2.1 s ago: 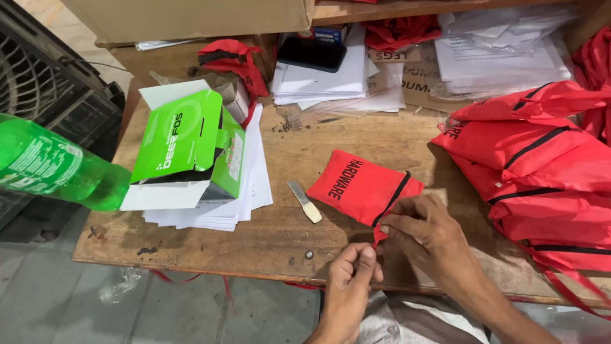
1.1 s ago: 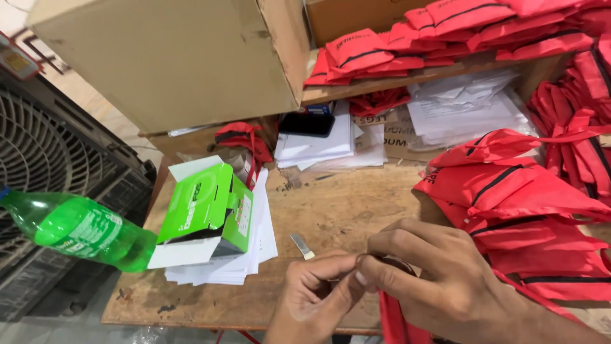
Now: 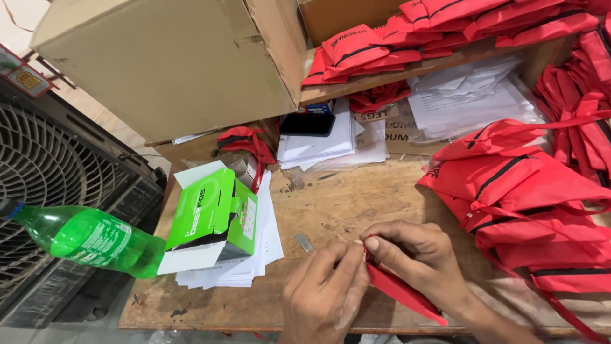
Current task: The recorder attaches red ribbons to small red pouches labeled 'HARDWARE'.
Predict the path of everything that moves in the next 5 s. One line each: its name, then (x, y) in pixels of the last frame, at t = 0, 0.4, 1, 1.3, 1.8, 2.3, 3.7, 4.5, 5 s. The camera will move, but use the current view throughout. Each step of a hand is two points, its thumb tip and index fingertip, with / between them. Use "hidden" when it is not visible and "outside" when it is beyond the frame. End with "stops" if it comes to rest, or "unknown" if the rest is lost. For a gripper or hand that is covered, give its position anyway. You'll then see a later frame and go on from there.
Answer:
red HARDWARE pouch: (401, 290) (408, 306) (386, 294) (393, 300) (384, 293) (387, 310) (407, 296) (411, 320) (419, 306)
red ribbon: (364, 244) (371, 252) (361, 250) (364, 250) (359, 250) (360, 261) (373, 257) stops
left hand: (363, 262)/(357, 244) (369, 266)/(364, 247) (349, 253)/(360, 255) (353, 257)/(365, 256) (336, 255)/(347, 264) (368, 267)/(370, 253) (364, 252)/(370, 256) (366, 261)/(374, 265) (362, 259)/(374, 261)
right hand: (374, 245)/(366, 238) (373, 247)/(365, 250) (370, 276)/(379, 238) (377, 256)/(379, 244) (390, 245)/(392, 237) (376, 264)/(369, 246) (379, 263)/(381, 250) (384, 268)/(380, 250) (389, 273)/(386, 244)

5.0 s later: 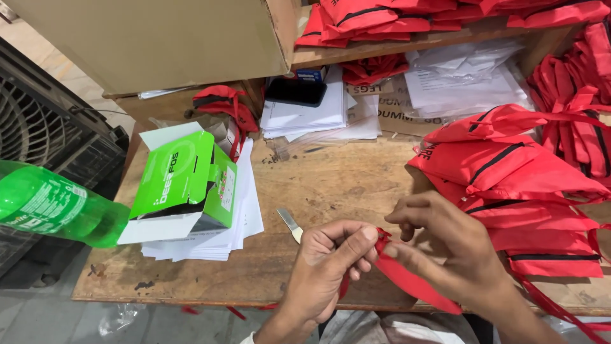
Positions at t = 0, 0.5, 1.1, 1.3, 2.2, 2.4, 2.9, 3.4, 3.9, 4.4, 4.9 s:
red HARDWARE pouch: (415, 282) (409, 280) (383, 202) (375, 122) (368, 141) stops
small knife with cream handle: (290, 225) (290, 225) (290, 225) (290, 225) (326, 212) (364, 256) (347, 302) (345, 312) (357, 322) (367, 313) (331, 244)
red ribbon: (381, 236) (383, 233) (349, 220) (332, 208) (332, 232) (331, 234) (339, 256) (349, 254) (354, 252) (352, 242) (346, 234)
left hand: (368, 233)/(378, 236) (366, 235)/(372, 237) (338, 241)/(346, 240) (314, 252)/(323, 249) (321, 292)/(320, 294) (322, 300)/(336, 312) outside (332, 333)/(338, 333) (355, 343)/(350, 274) (351, 304)/(358, 291) (341, 307)/(346, 298)
right hand: (394, 249)/(394, 219) (417, 237)/(411, 232) (397, 207)/(389, 182) (393, 150)/(375, 135) (356, 234)/(358, 221) (389, 280)/(390, 264) (379, 319)/(368, 313) (383, 326)/(366, 324) (388, 339)/outside (397, 329)/(379, 335) (365, 264)/(366, 275)

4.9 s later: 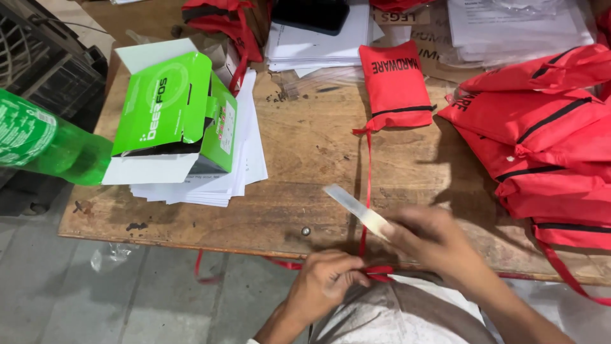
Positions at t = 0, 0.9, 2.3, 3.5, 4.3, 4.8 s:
red HARDWARE pouch: (396, 86) (433, 105) (393, 217) (401, 224) (427, 143) (440, 154)
small knife with cream handle: (359, 211) (297, 186) stops
red ribbon: (367, 196) (408, 218) (469, 250) (513, 241) (477, 164) (424, 202)
red ribbon: (284, 265) hidden (286, 260) (290, 258) (299, 259) (361, 247)
left hand: (354, 273)/(362, 264) (382, 272)/(385, 262) (377, 224)/(375, 217) (383, 241)/(384, 223) (376, 220)/(374, 213) (380, 228)/(377, 223)
right hand: (388, 232)/(386, 243) (436, 134)/(432, 121) (401, 236)/(410, 221) (432, 230)/(415, 203) (450, 215)/(433, 169) outside

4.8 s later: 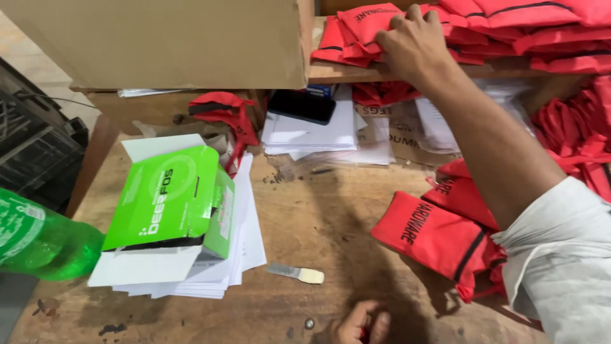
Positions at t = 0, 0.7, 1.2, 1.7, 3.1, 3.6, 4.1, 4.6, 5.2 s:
red HARDWARE pouch: (374, 26) (338, 201) (354, 221) (354, 221) (369, 243) (378, 252) (383, 255) stops
red ribbon: (365, 334) outside (403, 340) (407, 333) (399, 320) (404, 326) (414, 328) (424, 319) (424, 320)
left hand: (382, 312)/(378, 306) (382, 334)/(398, 330) outside/(368, 300) (401, 333)/(379, 294) (381, 311)/(387, 294) (393, 315)/(396, 295) (405, 327)/(403, 307) (412, 335)/(407, 312) (410, 331)/(407, 313)
right hand: (380, 60)/(378, 22) (380, 206)/(351, 192) outside/(393, 320) (421, 333)/(409, 322) (410, 281)/(398, 280) (423, 276)/(409, 275) (428, 283)/(417, 284) (430, 287)/(418, 287) (431, 288)/(418, 287)

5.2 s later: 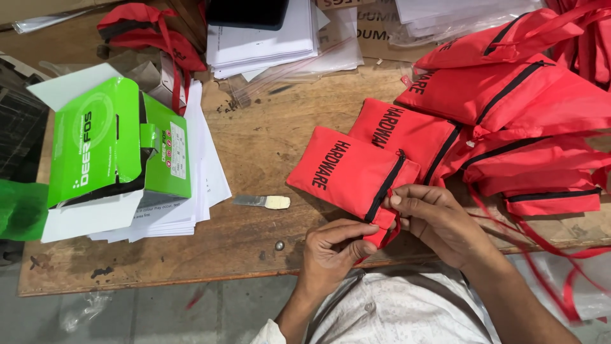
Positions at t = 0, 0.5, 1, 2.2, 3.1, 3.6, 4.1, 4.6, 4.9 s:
red HARDWARE pouch: (353, 177) (352, 178) (351, 177) (353, 177) (353, 178) (353, 178) (345, 177) (347, 179) (330, 197)
red ribbon: (393, 232) (393, 233) (392, 233) (383, 264) (370, 270) (369, 266) (295, 278) (361, 243) (336, 257)
left hand: (376, 245)/(375, 228) (371, 241)/(373, 230) (372, 242)/(373, 228) (375, 242)/(377, 228) (367, 242)/(368, 223) (347, 231)/(347, 228) (366, 264)/(354, 229) (351, 256)/(361, 259) (317, 262)/(332, 258)
right hand: (402, 199)/(389, 199) (402, 199)/(389, 199) (401, 201)/(388, 201) (393, 244)/(397, 230) (387, 249)/(390, 239) (380, 250)/(385, 228) (365, 247)/(358, 230) (367, 245)/(366, 232) (363, 245)/(356, 238)

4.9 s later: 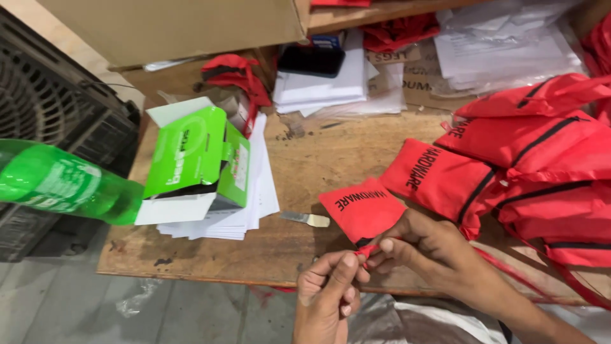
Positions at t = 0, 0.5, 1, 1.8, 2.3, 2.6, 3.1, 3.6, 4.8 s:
red HARDWARE pouch: (363, 210) (373, 309) (403, 303) (413, 296) (426, 295) (413, 297) (461, 309) (454, 307) (433, 284)
red ribbon: (364, 256) (369, 239) (385, 244) (382, 248) (394, 234) (387, 233) (395, 249) (408, 253) (398, 247)
left hand: (348, 258)/(361, 259) (353, 245)/(365, 236) (383, 255)/(376, 241) (375, 250)/(378, 253) (378, 238)/(382, 236) (358, 233)/(369, 235) (407, 261)/(403, 249) (400, 259)/(405, 236) (390, 248)/(398, 246)
right hand: (387, 247)/(382, 243) (389, 282)/(391, 273) (389, 237)/(380, 237) (382, 253)/(391, 223) (410, 234)/(419, 223) (429, 233)/(428, 223) (415, 239)/(403, 232) (407, 234)/(397, 233) (427, 285)/(437, 266)

